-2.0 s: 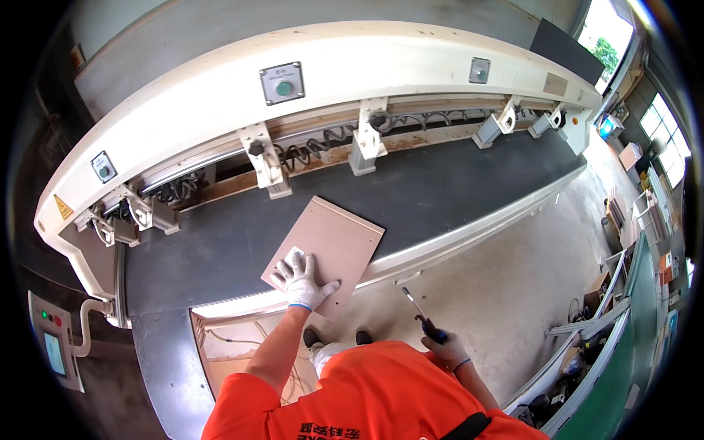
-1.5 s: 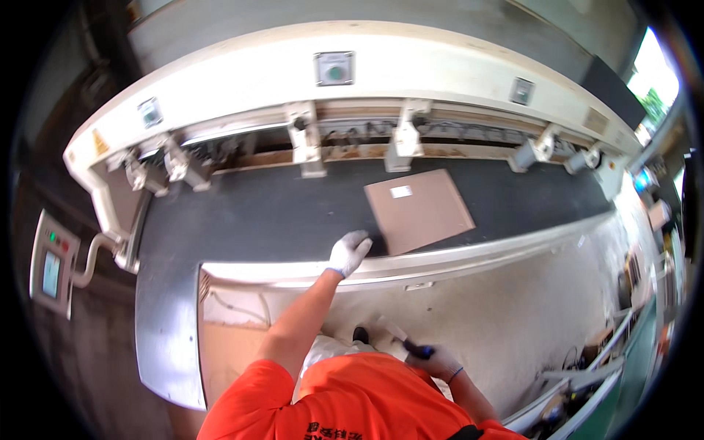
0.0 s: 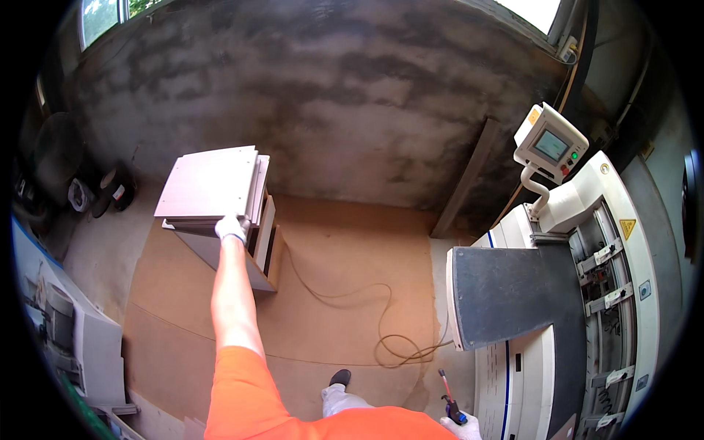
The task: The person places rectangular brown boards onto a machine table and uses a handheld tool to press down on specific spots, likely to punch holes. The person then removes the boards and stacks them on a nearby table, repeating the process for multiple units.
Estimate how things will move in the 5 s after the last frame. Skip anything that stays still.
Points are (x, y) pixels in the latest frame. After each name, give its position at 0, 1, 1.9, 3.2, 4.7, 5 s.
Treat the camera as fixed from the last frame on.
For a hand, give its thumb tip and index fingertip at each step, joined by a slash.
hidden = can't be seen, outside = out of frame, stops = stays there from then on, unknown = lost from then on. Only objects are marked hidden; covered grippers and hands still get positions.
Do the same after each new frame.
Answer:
brown rectangular board with white label: (207, 184) (541, 333) (569, 303) stops
blue and black air blow gun: (453, 409) (505, 432) (589, 363) (547, 393) (467, 412) (435, 438)
left hand: (235, 209)/(238, 210) (521, 332)/(522, 329) (544, 323)/(555, 305) (541, 318)/(544, 300) outside outside
right hand: (443, 420)/(447, 419) (498, 435)/(494, 434) (586, 362)/(587, 364) (544, 397)/(538, 403) (468, 420)/(470, 418) outside/(443, 436)

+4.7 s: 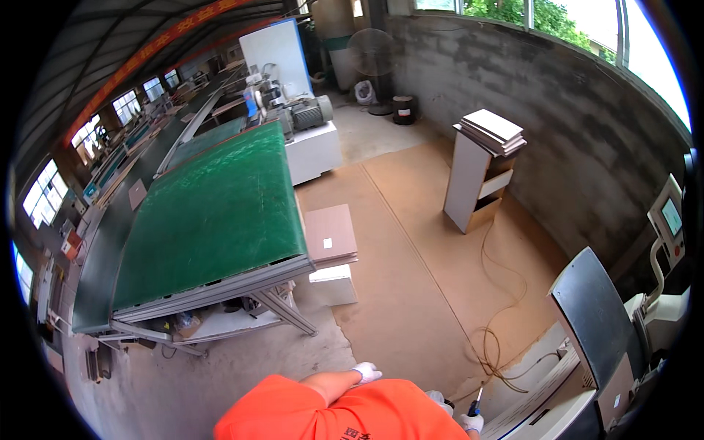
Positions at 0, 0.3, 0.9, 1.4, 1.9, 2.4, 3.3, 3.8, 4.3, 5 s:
blue and black air blow gun: (474, 407) (434, 394) (450, 398) (509, 421) outside outside (580, 433) hidden hidden (558, 431)
left hand: (382, 374)/(375, 373) (319, 375)/(311, 376) (367, 379)/(361, 379) (404, 373)/(395, 371) (547, 389)/(550, 381) (600, 392)/(610, 375) (594, 391)/(608, 373) stops
right hand: (463, 416)/(465, 417) (427, 406)/(435, 405) (440, 408)/(445, 406) (498, 420)/(496, 424) outside outside (585, 425)/(571, 437) unknown

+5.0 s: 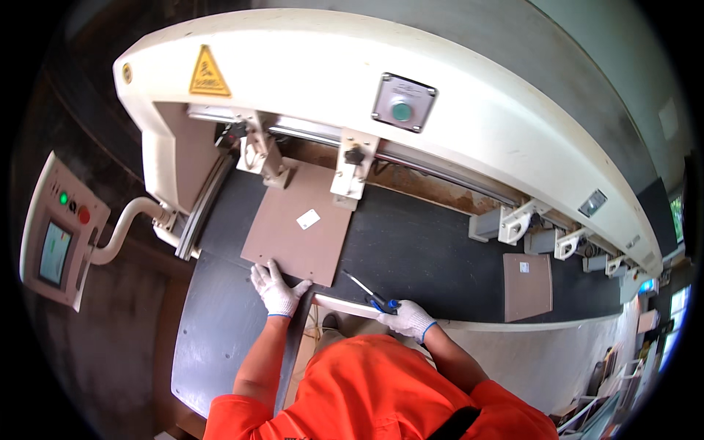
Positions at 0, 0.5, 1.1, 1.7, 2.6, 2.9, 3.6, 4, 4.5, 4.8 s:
brown rectangular board with white label: (300, 222) (300, 222) (300, 222) (300, 222) (300, 222) (300, 222) (301, 221) (324, 238) (357, 285) (357, 286)
blue and black air blow gun: (381, 304) (449, 291) (441, 289) (443, 288) (436, 290) (438, 291) (437, 302) (411, 292) (399, 289) (392, 286)
left hand: (308, 283)/(268, 261) (325, 275)/(293, 255) (312, 269)/(293, 257) (313, 276)/(301, 264) (317, 274)/(307, 257) (318, 275)/(308, 257) (306, 257)/(296, 250) (305, 273)/(278, 258) (356, 346)/(347, 340) (363, 345)/(366, 345)
right hand: (379, 315)/(388, 317) (444, 296)/(439, 303) (438, 296)/(435, 303) (439, 294)/(436, 300) (432, 299)/(431, 307) (433, 301)/(432, 308) (431, 309)/(433, 315) (405, 301)/(407, 303) (395, 300)/(402, 295) (388, 297)/(396, 291)

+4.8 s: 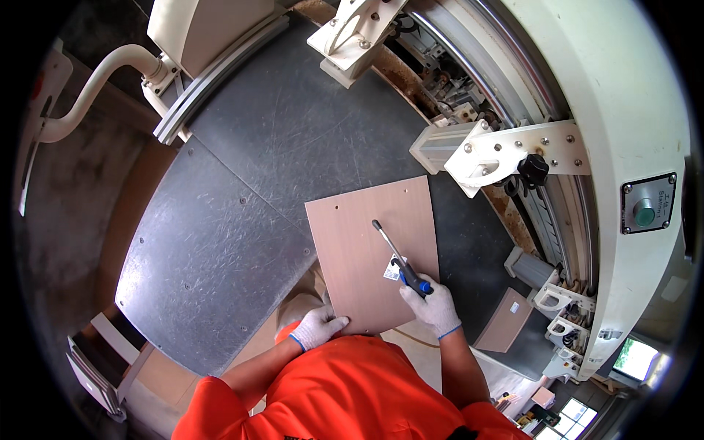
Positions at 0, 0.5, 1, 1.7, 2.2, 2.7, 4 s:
brown rectangular board with white label: (373, 255) (372, 253) (372, 254) (373, 255) (373, 254) (345, 195) (349, 153)
blue and black air blow gun: (411, 277) (404, 274) (383, 254) (382, 257) (394, 260) (387, 223) (384, 187)
left hand: (346, 320)/(348, 316) (342, 317)/(344, 317) (344, 314)/(344, 315) (343, 313)/(343, 313) (342, 312)/(342, 312) (328, 286)/(316, 235) (303, 222)/(285, 156)
right hand: (403, 290)/(410, 281) (398, 285)/(406, 277) (386, 269)/(399, 270) (384, 274)/(398, 272) (394, 276)/(403, 262) (378, 241)/(387, 225) (374, 204)/(388, 183)

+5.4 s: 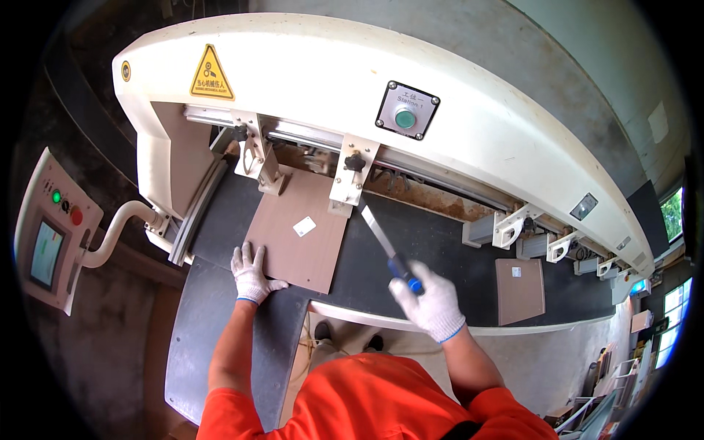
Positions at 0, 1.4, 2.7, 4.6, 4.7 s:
blue and black air blow gun: (403, 272) (460, 310) (459, 310) (430, 317) (433, 316)
left hand: (290, 286)/(261, 247) (319, 275)/(282, 257) (317, 276)/(282, 258) (332, 297)/(319, 273) (331, 297)/(319, 274)
right hand: (393, 287)/(405, 272) (457, 312)/(453, 319) (456, 313)/(450, 319) (427, 327)/(430, 329) (427, 326)/(431, 327)

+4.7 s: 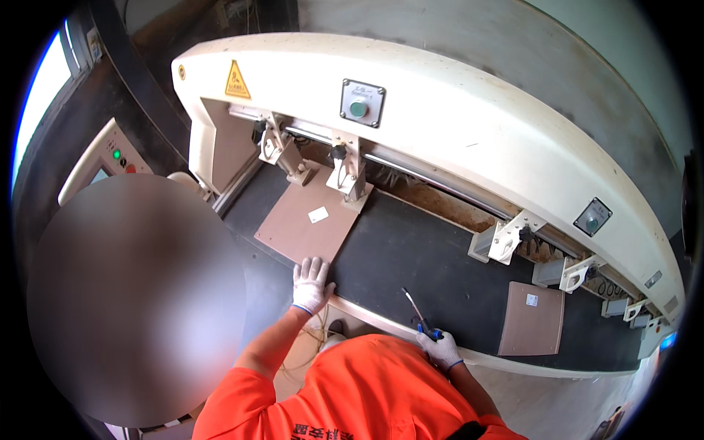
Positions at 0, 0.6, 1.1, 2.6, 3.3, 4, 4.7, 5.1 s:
brown rectangular board with white label: (313, 214) (313, 214) (313, 214) (317, 239) (315, 218) stops
blue and black air blow gun: (427, 327) (424, 333) (424, 329) (347, 279) (351, 265) (378, 267) (425, 317) (423, 311)
left hand: (332, 285)/(324, 261) (325, 281)/(309, 263) (324, 280)/(311, 265) (315, 297)/(316, 262) (301, 270)/(306, 243) (301, 271)/(304, 240) (299, 294)/(278, 278) (357, 403)/(353, 408)
right hand: (418, 335)/(422, 338) (414, 339)/(419, 342) (416, 336)/(421, 341) (340, 288)/(353, 278) (339, 270)/(351, 262) (365, 278)/(382, 274) (422, 330)/(431, 328) (420, 320)/(425, 322)

